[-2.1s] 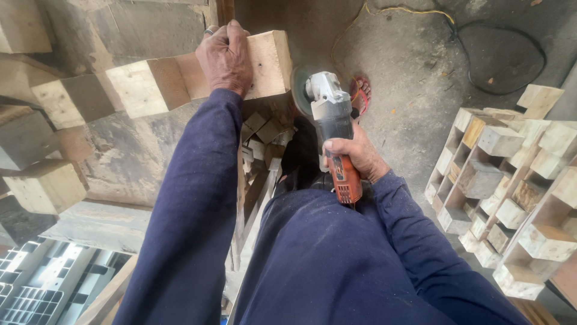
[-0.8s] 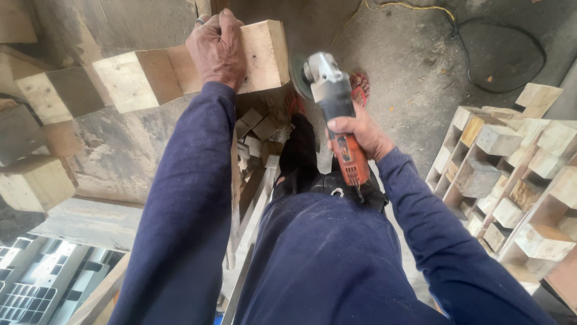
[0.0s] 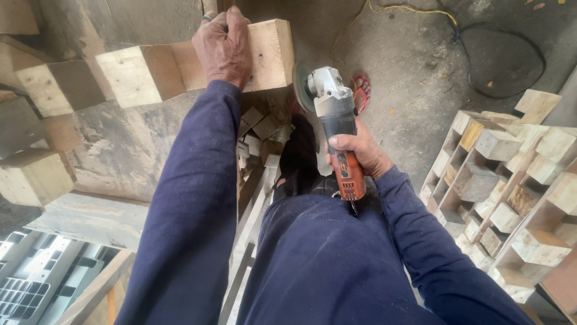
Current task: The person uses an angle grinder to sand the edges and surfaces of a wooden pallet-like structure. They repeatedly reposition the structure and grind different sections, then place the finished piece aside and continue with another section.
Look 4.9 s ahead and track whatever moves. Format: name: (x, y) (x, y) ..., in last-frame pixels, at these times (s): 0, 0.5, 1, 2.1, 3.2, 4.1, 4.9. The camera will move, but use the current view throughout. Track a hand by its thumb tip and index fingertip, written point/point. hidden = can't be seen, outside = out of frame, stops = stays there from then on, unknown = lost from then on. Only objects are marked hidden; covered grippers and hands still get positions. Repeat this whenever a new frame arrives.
orange and black angle grinder: (337, 131) (343, 82) (343, 101) (308, 95) outside outside outside
wooden pallet runner with three pale blocks: (140, 76) (140, 73) (141, 75) (129, 81) (126, 70) (126, 63) (128, 65)
left hand: (230, 4)/(245, 32) (233, 6)/(245, 27) (232, 7)/(240, 40) (327, 155)/(325, 111) (150, 23)/(147, 33) (145, 9)/(145, 25) (147, 10)/(148, 25)
right hand: (333, 138)/(329, 122) (336, 93)/(331, 84) (343, 108)/(336, 103) (382, 65)/(369, 54) outside outside outside

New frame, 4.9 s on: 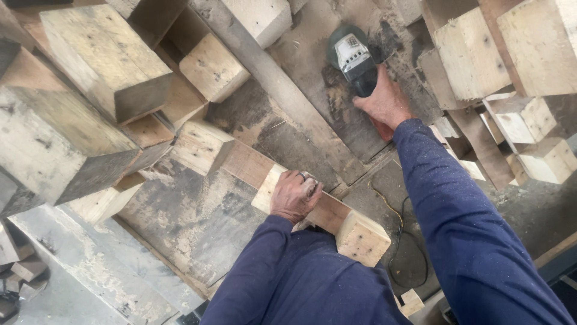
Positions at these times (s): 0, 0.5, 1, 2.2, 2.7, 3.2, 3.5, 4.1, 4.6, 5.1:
orange and black angle grinder: (362, 79) (376, 110) (376, 110) (376, 110) (376, 110) (376, 110) (376, 110) (376, 110) hidden hidden
wooden pallet runner with three pale blocks: (278, 192) (276, 189) (282, 195) (269, 221) (327, 247) (320, 238) (313, 233) (321, 248) outside outside
left hand: (322, 185)/(313, 188) (321, 185)/(312, 186) (283, 183)/(272, 161) (258, 221)/(255, 211) (259, 230)/(234, 206) (278, 234)/(240, 206) (249, 196)/(245, 178) (324, 196)/(331, 175) (411, 316)/(407, 286) outside/(457, 316)
right hand: (356, 100)/(375, 65) (368, 145)/(384, 119) (374, 235)/(392, 215) (337, 288)/(362, 265) (417, 273)/(402, 254) (380, 244)/(368, 243) (379, 257)/(361, 251) (355, 301)/(353, 286) outside outside

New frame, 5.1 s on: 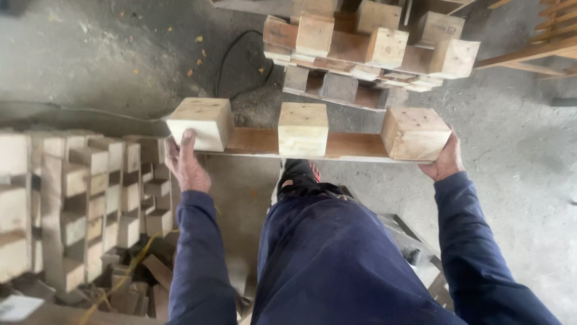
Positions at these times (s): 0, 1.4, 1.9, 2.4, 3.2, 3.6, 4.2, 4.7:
wooden pallet runner with three pale blocks: (303, 132) (350, 63) (355, 65) (344, 57) (350, 54) (350, 54) (358, 54) (358, 54)
left hand: (189, 137)/(173, 139) (260, 1)/(253, 14) (266, 24)/(262, 34) (273, 27)/(264, 30) (275, 23)/(268, 25) (280, 28)/(266, 33) (284, 63)/(266, 82) (328, 155)/(315, 150)
right hand: (444, 122)/(420, 114) (445, 77)/(420, 88) (454, 71)/(428, 83) (436, 72)/(429, 78) (440, 72)/(440, 79) (438, 72)/(441, 77) (435, 82)/(428, 85) (326, 142)/(321, 143)

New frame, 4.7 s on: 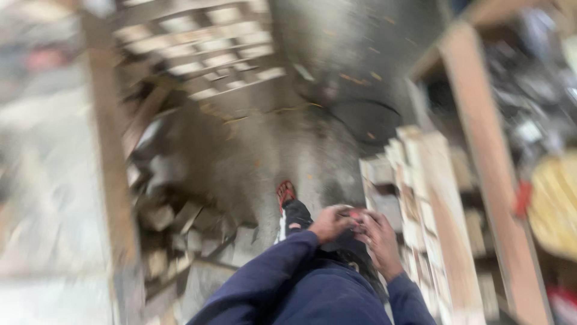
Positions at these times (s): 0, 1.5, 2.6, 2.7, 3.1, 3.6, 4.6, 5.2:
wooden pallet runner with weathered blocks and grey middle block: hidden outside outside outside outside outside (20, 262) (127, 182)
left hand: (352, 222)/(351, 208) (158, 205)/(155, 207) (93, 228)/(96, 229) (83, 229)/(87, 229) outside (5, 193)/outside (24, 239)/outside (140, 169)/(118, 142)
right hand: (367, 217)/(363, 213) (83, 182)/(83, 177) outside outside (41, 180)/outside (69, 169)/(4, 148) (94, 191)/(86, 198) (55, 144)/(53, 150)

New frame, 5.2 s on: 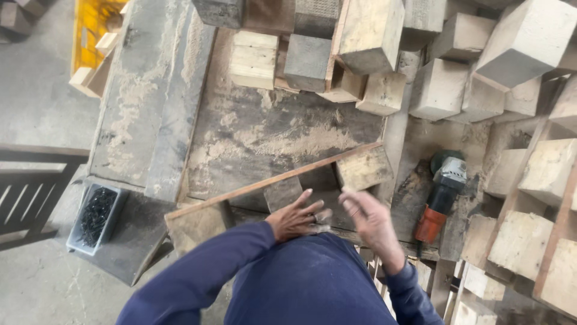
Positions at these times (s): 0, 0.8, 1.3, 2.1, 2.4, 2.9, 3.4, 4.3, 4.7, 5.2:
wooden pallet runner with weathered blocks and grey middle block: (284, 191) (300, 167) (313, 161) stops
wooden pallet runner with black middle block: (368, 27) (368, 27) (368, 27) outside outside outside outside outside stops
wooden pallet runner with grey end block and tan middle block: (309, 60) (309, 60) (309, 60) (309, 60) (309, 60) (309, 60) (309, 60) outside outside outside
left hand: (287, 234)/(327, 227) (241, 159)/(243, 153) (319, 56)/(305, 30) outside/(354, 10) (376, 33)/(352, 6) (143, 50)/(144, 48) (191, 39)/(183, 31) (167, 69)/(146, 62) (176, 35)/(165, 27) (45, 55)/(83, 35)
right hand: (345, 206)/(340, 195) (389, 110)/(419, 94) (389, 53)/(415, 51) (439, 37)/(423, 31) (408, 141)/(432, 94) (194, 103)/(210, 69) (268, 67)/(274, 44) (360, 12)/(358, 7) (293, 32)/(300, 14) (163, 13)/outside

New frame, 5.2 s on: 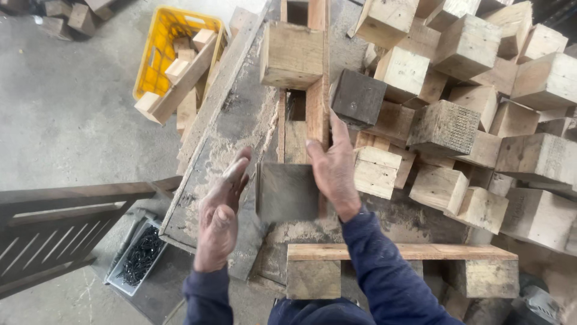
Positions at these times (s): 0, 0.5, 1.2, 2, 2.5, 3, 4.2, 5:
wooden pallet runner with weathered blocks and grey middle block: (404, 262) (404, 262) (392, 285) (410, 291) (391, 302) (393, 297) (406, 307) (406, 297)
wooden pallet runner with grey end block and tan middle block: (296, 57) (298, 70) (303, 153) hidden hidden hidden (330, 207) (330, 207)
left hand: (227, 212)/(237, 160) (293, 170)/(285, 150) (288, 153)/(264, 127) (336, 292)/(338, 242) (317, 293)/(326, 250) (303, 302)/(309, 247) (311, 300)/(309, 244) (315, 304)/(306, 245)
right hand: (312, 140)/(327, 110) (301, 197)/(308, 164) (344, 267)/(345, 249) (500, 278)/(528, 263) (476, 281)/(503, 265) (473, 269)/(487, 258) (448, 248)/(454, 227) (459, 232)/(476, 222)

